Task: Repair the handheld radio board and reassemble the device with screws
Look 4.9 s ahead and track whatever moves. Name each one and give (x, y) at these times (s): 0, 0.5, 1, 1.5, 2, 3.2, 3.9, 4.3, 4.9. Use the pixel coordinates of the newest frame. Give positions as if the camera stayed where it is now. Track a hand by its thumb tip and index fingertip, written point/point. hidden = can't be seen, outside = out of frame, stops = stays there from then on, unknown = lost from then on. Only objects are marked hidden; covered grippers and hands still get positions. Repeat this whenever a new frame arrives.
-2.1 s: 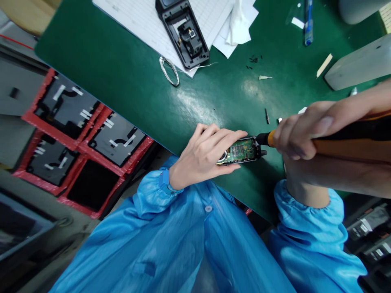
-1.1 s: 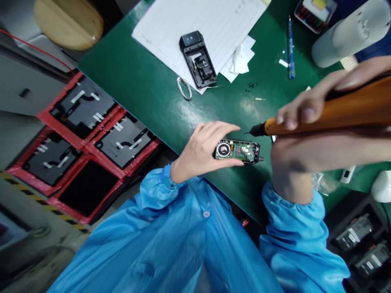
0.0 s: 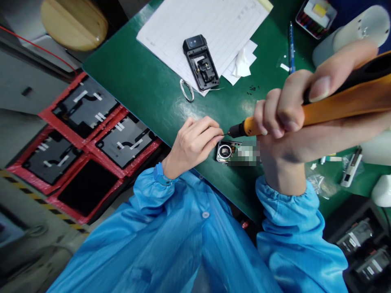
open handheld radio with green circuit board: (238, 152) (235, 153) (231, 153) (231, 151) (230, 151) (235, 153) (237, 154) (241, 154) (234, 152)
orange electric screwdriver: (324, 104) (295, 137) (268, 168) (250, 166) (247, 167) hidden hidden (353, 113) (353, 113)
left hand: (221, 134)/(221, 135) (230, 168)/(229, 140) (231, 168)/(232, 138) (230, 164)/(231, 136) (231, 163)/(232, 139) (229, 162)/(232, 139) (226, 162)/(225, 150) (225, 160)/(224, 153) (225, 159)/(224, 154)

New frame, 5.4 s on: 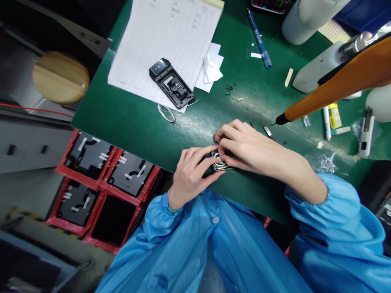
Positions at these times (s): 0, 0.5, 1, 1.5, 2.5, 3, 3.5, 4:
open handheld radio with green circuit board: (227, 159) (229, 157) (234, 158) (224, 153) (226, 150) stops
left hand: (222, 166)/(220, 160) (223, 166)/(221, 158) (227, 175)/(219, 161) (220, 184)/(222, 172) (224, 177)/(233, 172) (222, 176)/(236, 170) (223, 175)/(234, 170) (225, 173)/(234, 170)
right hand: (218, 155)/(224, 156) (223, 160)/(223, 153) (242, 157)/(254, 169) (241, 159)/(235, 159) (243, 164)/(245, 166) (243, 166)/(244, 166) (243, 165)/(245, 166) (246, 163)/(247, 165)

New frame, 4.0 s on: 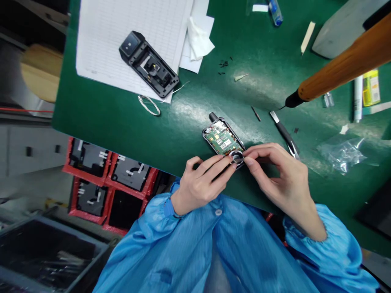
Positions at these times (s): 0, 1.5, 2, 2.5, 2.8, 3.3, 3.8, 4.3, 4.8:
right hand: (247, 158)/(248, 160) (238, 157)/(248, 159) (237, 157)/(251, 161) (234, 157)/(246, 159) (232, 157)/(243, 159) (233, 156)/(242, 158) (234, 157)/(242, 160) (235, 155)/(251, 153) (238, 153)/(244, 149)

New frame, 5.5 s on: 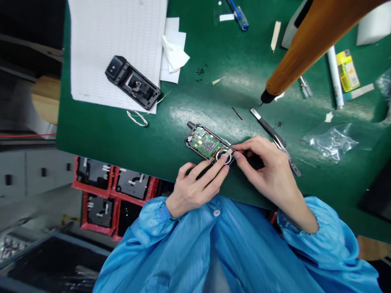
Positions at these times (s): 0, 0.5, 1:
left hand: (216, 175)/(226, 167) (218, 173)/(229, 162) (224, 166)/(233, 159)

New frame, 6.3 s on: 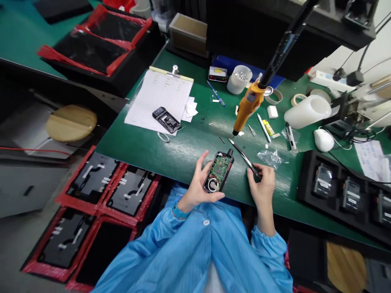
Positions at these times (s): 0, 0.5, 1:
open handheld radio with green circuit board: (218, 173) (220, 159) (245, 145)
black and silver tweezers: (246, 160) (249, 169) (267, 173)
left hand: (226, 193)/(208, 149) (212, 147)/(221, 141) (250, 118)/(255, 113)
right hand: (249, 167)/(252, 166) (243, 169)/(247, 169) (259, 170)/(254, 172)

